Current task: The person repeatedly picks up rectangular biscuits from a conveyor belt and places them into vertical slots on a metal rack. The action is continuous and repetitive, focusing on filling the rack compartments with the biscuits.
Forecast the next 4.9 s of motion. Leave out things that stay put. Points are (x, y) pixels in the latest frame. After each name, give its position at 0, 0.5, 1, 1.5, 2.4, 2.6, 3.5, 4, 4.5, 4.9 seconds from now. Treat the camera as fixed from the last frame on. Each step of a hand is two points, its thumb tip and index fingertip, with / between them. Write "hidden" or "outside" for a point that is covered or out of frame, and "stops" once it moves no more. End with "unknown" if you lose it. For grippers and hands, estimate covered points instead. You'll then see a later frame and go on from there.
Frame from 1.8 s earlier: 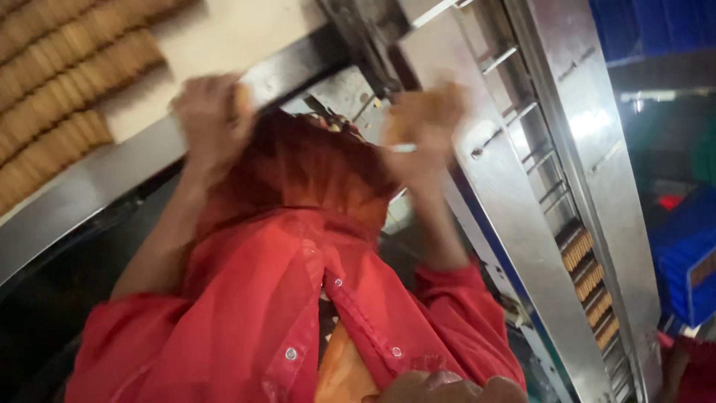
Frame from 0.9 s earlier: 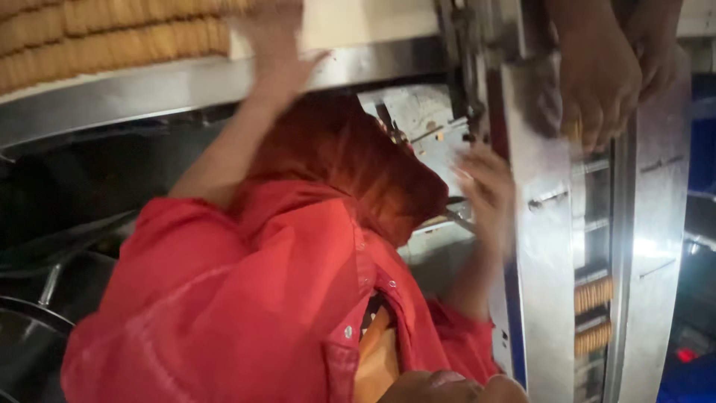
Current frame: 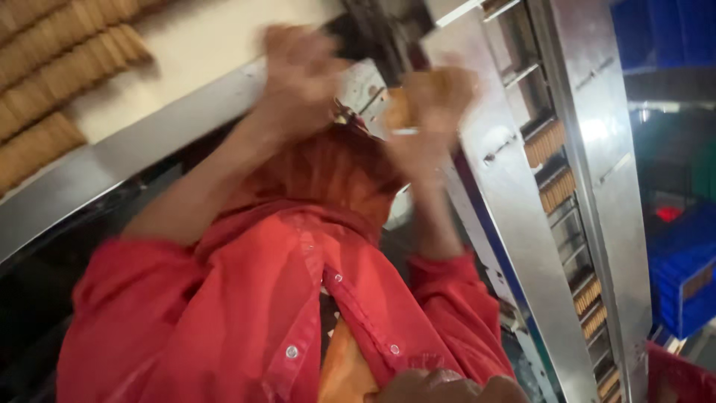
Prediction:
stack of rectangular biscuits: (295, 50) (556, 101) (502, 196) (502, 196) (502, 196) (502, 196) hidden hidden hidden hidden
stack of rectangular biscuits: (423, 101) (550, 163) (525, 237) (525, 237) (525, 237) hidden hidden hidden hidden hidden
stack of rectangular biscuits: hidden hidden (134, 2) (214, 17) (253, 39) (268, 47) (561, 167) (551, 210) (596, 204) hidden
stack of rectangular biscuits: hidden hidden outside (272, 21) (527, 127) hidden hidden hidden hidden hidden
left hand: (332, 94)/(333, 86) (524, 138)/(526, 137) (137, 10)/outside (257, 47)/outside (277, 59)/outside (286, 66)/outside (523, 190)/(542, 187) (544, 220)/(539, 217) (524, 183)/(526, 181) (222, 59)/(168, 8)
right hand: (389, 114)/(407, 89) (548, 151)/(543, 138) (229, 13)/outside (270, 42)/outside (571, 91)/(600, 67) (540, 107)/(560, 81) (594, 245)/(604, 237) (573, 205)/(577, 195) (596, 219)/(601, 214) (513, 122)/(527, 111)

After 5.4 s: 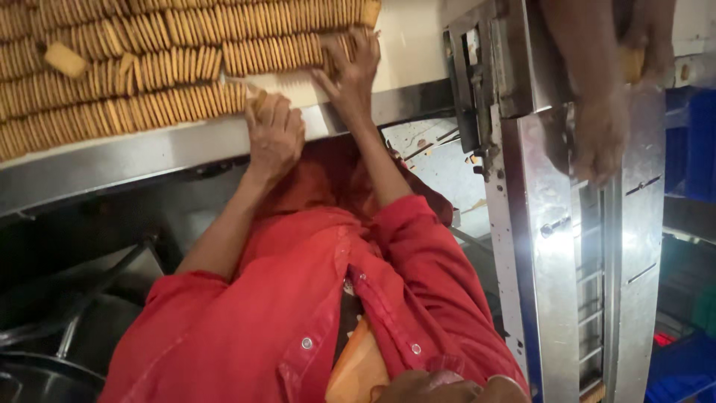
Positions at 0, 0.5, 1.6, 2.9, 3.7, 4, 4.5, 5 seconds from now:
stack of rectangular biscuits: (266, 109) (279, 108) (595, 278) hidden hidden hidden hidden hidden
stack of rectangular biscuits: (341, 49) (463, 148) (598, 322) hidden hidden hidden hidden hidden
stack of rectangular biscuits: hidden hidden hidden (319, 57) (601, 269) (569, 302) hidden hidden
stack of rectangular biscuits: hidden hidden hidden (606, 213) (593, 339) (593, 339) hidden hidden
stack of rectangular biscuits: hidden hidden hidden hidden hidden (243, 59) (239, 61) (275, 68)
stack of rectangular biscuits: hidden hidden hidden hidden hidden hidden (306, 7) (502, 146)
left hand: (302, 123)/(295, 113) (304, 124)/(303, 115) (354, 28)/outside (332, 82)/(332, 65) (561, 277)/(575, 280) (336, 73)/(320, 34) (274, 89)/(270, 78) (314, 88)/(309, 73)
right hand: (317, 77)/(329, 47) (443, 153)/(452, 134) (479, 185)/(476, 178) (556, 201)/(581, 187) (659, 288)/(678, 280) (447, 152)/(446, 141) (295, 18)/outside (470, 148)/(496, 134)

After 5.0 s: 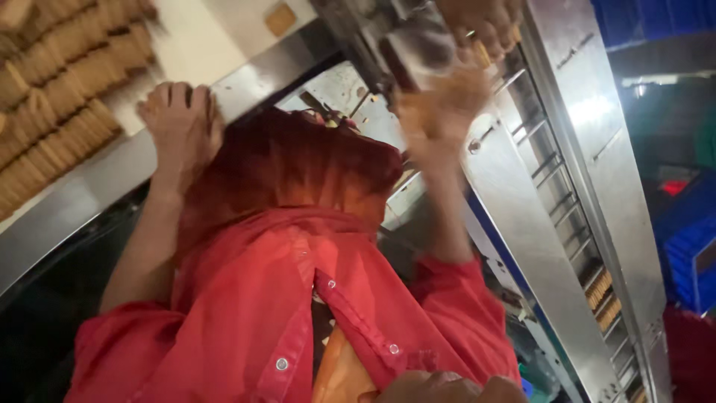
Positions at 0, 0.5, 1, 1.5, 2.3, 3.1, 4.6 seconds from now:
stack of rectangular biscuits: (173, 109) (570, 155) (571, 211) hidden hidden hidden hidden
stack of rectangular biscuits: (431, 110) (578, 194) (591, 254) hidden hidden hidden hidden
stack of rectangular biscuits: hidden hidden hidden outside (35, 158) (34, 155) (478, 100)
stack of rectangular biscuits: hidden hidden hidden (53, 111) (397, 67) (495, 219) hidden
left hand: (229, 111)/(216, 97) (548, 181)/(562, 179) (495, 234)/(530, 241) (61, 179)/(48, 164) (57, 152)/(36, 132) (113, 172)/(94, 156) (459, 148)/(484, 148)
right hand: (408, 115)/(430, 91) (554, 203)/(615, 168) (607, 172)/(634, 163) (122, 146)/(102, 112) (381, 75)/(395, 44) (316, 105)/(321, 88) (492, 178)/(493, 140)

